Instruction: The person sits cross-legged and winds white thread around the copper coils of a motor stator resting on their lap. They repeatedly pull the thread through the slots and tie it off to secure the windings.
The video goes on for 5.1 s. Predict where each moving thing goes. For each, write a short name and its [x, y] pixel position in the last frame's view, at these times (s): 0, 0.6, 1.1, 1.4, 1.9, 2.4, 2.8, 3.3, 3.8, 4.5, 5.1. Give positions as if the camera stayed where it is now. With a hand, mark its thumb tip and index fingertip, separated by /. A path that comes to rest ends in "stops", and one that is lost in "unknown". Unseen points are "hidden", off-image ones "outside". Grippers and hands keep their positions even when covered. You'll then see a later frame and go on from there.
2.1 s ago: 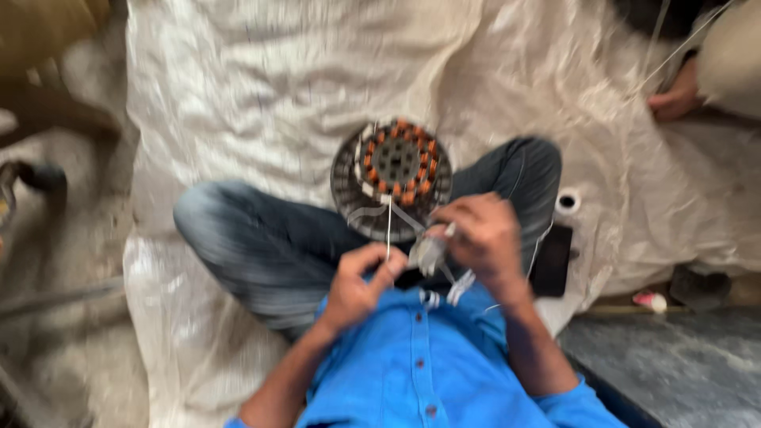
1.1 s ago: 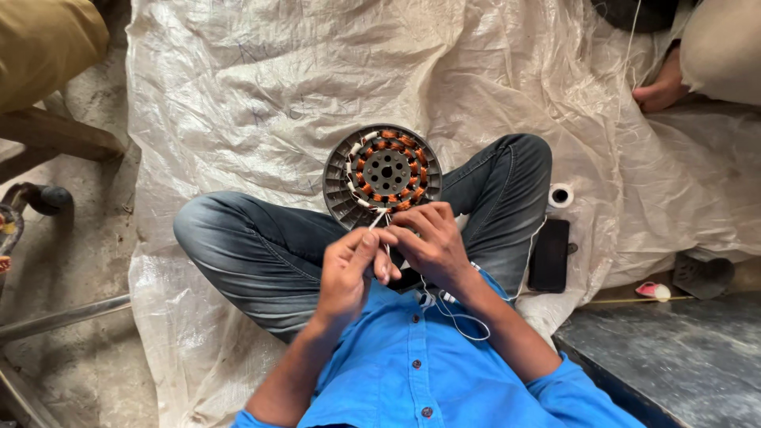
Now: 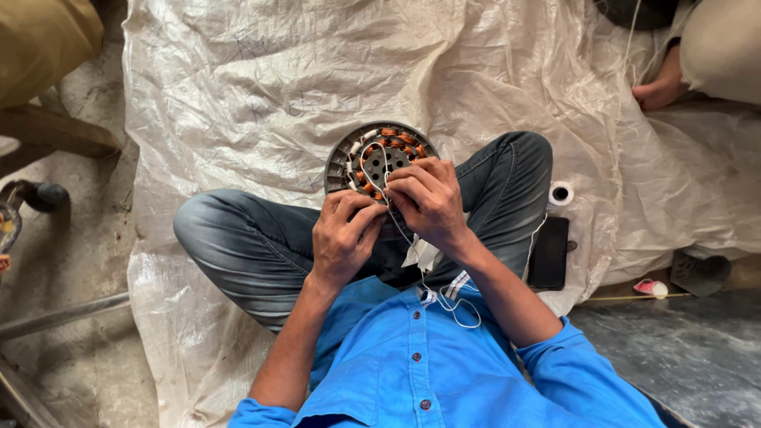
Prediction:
white thread: [388, 204] [393, 215] [473, 245] [396, 220] [388, 219] [385, 227] [390, 264] [405, 245] [366, 226] [382, 278] [314, 227]
left hand: [380, 217]/[383, 206] [380, 217]/[388, 200] [366, 212]/[377, 198] [369, 212]/[376, 197] [378, 211]/[376, 196] [377, 213]/[379, 199] [387, 254]/[390, 243] [404, 285]/[392, 240] [247, 226]/[253, 223] [340, 288]/[348, 289] [400, 267]/[397, 248]
right hand: [387, 191]/[393, 186] [395, 231]/[405, 217] [496, 215]/[510, 198] [409, 229]/[422, 206] [394, 236]/[393, 228] [390, 249]/[388, 243] [404, 282]/[403, 276] [444, 253]/[442, 247] [475, 230]/[478, 222] [435, 278]/[437, 268] [410, 256]/[412, 245]

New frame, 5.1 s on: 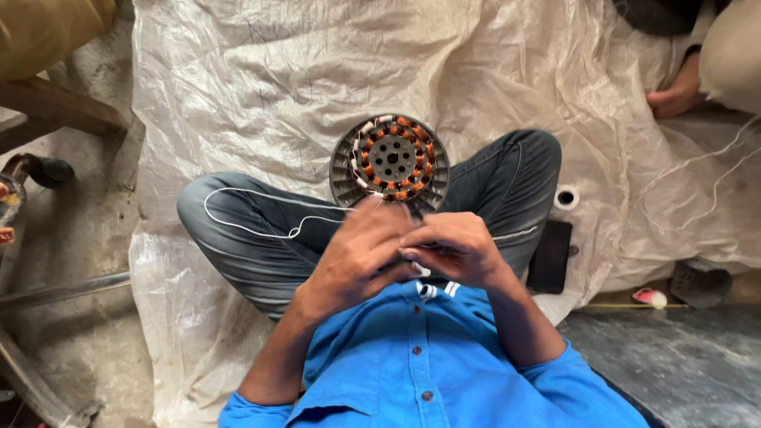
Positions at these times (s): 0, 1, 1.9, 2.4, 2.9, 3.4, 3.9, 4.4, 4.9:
left hand: [401, 263]/[400, 244] [402, 265]/[405, 258] [387, 244]/[385, 231] [403, 244]/[402, 241] [379, 230]/[386, 242] [362, 220]/[375, 237] [382, 239]/[386, 239] [382, 220]/[370, 203] [389, 227]/[390, 218]
right hand: [412, 253]/[414, 242] [452, 253]/[452, 243] [440, 218]/[444, 207] [422, 234]/[418, 219] [407, 245]/[409, 231] [408, 227]/[421, 215] [414, 214]/[424, 210] [420, 190]/[429, 192] [410, 188]/[416, 188]

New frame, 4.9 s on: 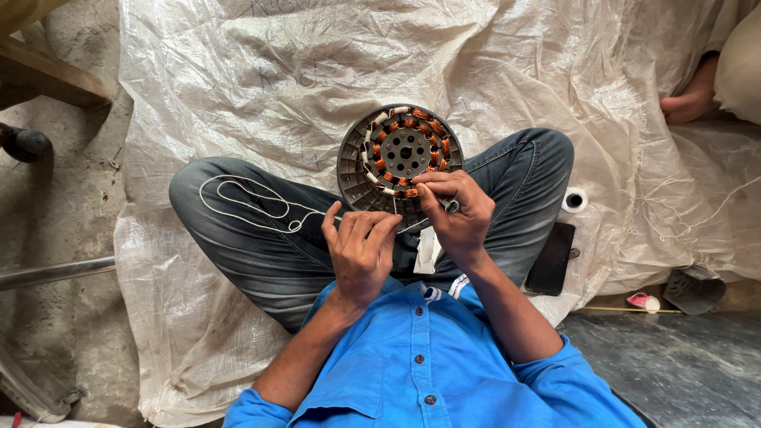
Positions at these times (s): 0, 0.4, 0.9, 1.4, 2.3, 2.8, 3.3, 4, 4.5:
white thread: [309, 214] [310, 216] [310, 216] [309, 217] [307, 215] [307, 214] [316, 212] [316, 234] [316, 231]
left hand: [394, 224]/[397, 216] [379, 214]/[381, 203] [391, 203]/[384, 196] [390, 201]/[384, 196] [390, 199]/[384, 192] [378, 219]/[375, 204] [356, 272]/[358, 262] [340, 273]/[339, 268] [346, 279]/[341, 268]
right hand: [420, 186]/[428, 187] [418, 170]/[421, 169] [412, 164]/[417, 165] [406, 168]/[412, 165] [393, 172]/[402, 171] [403, 182]/[408, 168] [413, 211]/[416, 187] [406, 180]/[398, 164] [418, 210]/[408, 200]

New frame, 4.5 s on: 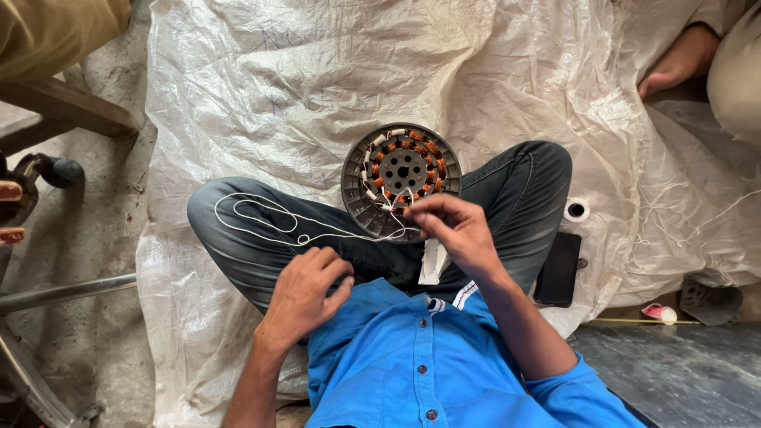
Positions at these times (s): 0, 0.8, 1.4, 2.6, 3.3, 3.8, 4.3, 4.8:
white thread: [323, 235] [323, 229] [320, 228] [321, 229] [317, 231] [319, 229] [318, 232] [341, 227]
left hand: [352, 282]/[347, 272] [385, 226]/[387, 210] [393, 211]/[384, 210] [388, 212]/[381, 212] [392, 209]/[386, 210] [388, 212]/[382, 211] [375, 226]/[374, 231] [335, 229]/[332, 234]
right hand: [421, 216]/[412, 206] [416, 183]/[407, 170] [414, 186]/[405, 174] [420, 195]/[428, 187] [404, 201]/[398, 186] [394, 199]/[401, 186] [393, 196]/[408, 188] [423, 199]/[429, 186]

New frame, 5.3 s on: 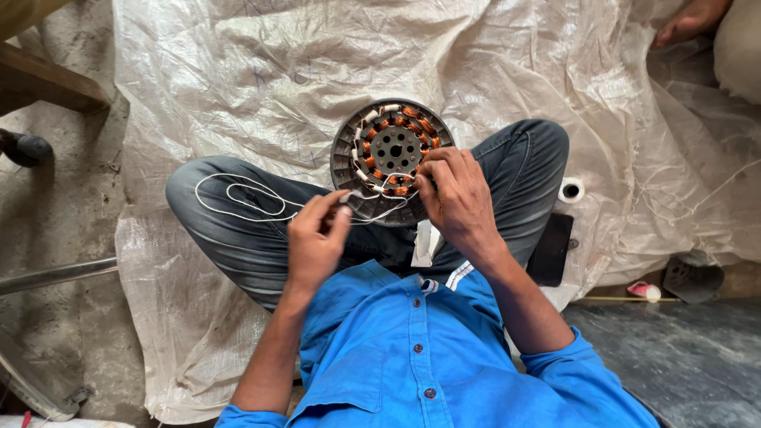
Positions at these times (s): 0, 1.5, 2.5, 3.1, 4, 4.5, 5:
white thread: [363, 214] [375, 210] [386, 214] [527, 247] [387, 275] [429, 253] [409, 283]
left hand: [347, 207]/[348, 189] [351, 204]/[347, 203] [357, 210]/[355, 205] [341, 196]/[338, 193] [342, 427]/[350, 422] [407, 284]/[404, 276] [357, 358]/[358, 349]
right hand: [417, 178]/[422, 170] [407, 236]/[406, 210] [384, 253]/[383, 250] [653, 331]/[639, 314] [399, 296]/[400, 264] [448, 326]/[437, 301] [438, 332]/[440, 269]

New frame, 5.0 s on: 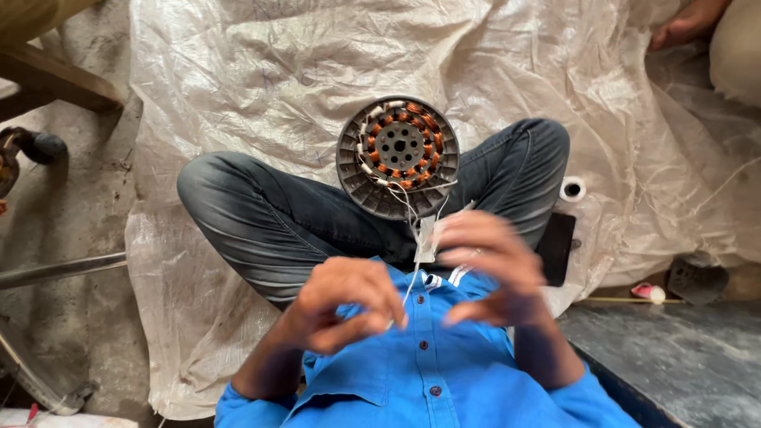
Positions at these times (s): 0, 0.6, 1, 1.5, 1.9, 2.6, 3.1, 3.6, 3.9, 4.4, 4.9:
white thread: [415, 262] [423, 248] [414, 252] [401, 235] [404, 249] [417, 270] [406, 243] [428, 269] [425, 262] [419, 283] [436, 256]
left hand: [365, 331]/[365, 326] [287, 236]/[287, 229] [422, 282]/[433, 267] [420, 299]/[424, 285] [397, 308]/[406, 296] [437, 337]/[447, 326] [430, 313]/[438, 289] [455, 391]/[441, 374] [459, 386]/[460, 372] [400, 266]/[418, 247] [400, 281]/[390, 274]
right hand: [442, 313]/[444, 251] [530, 367]/[468, 358] [542, 278]/[533, 272] [408, 246]/[409, 244] [435, 247]/[434, 255] [505, 206]/[524, 211] [432, 306]/[431, 299] [438, 218]/[438, 212] [409, 268]/[403, 261] [450, 369]/[426, 361] [575, 272]/[579, 268]

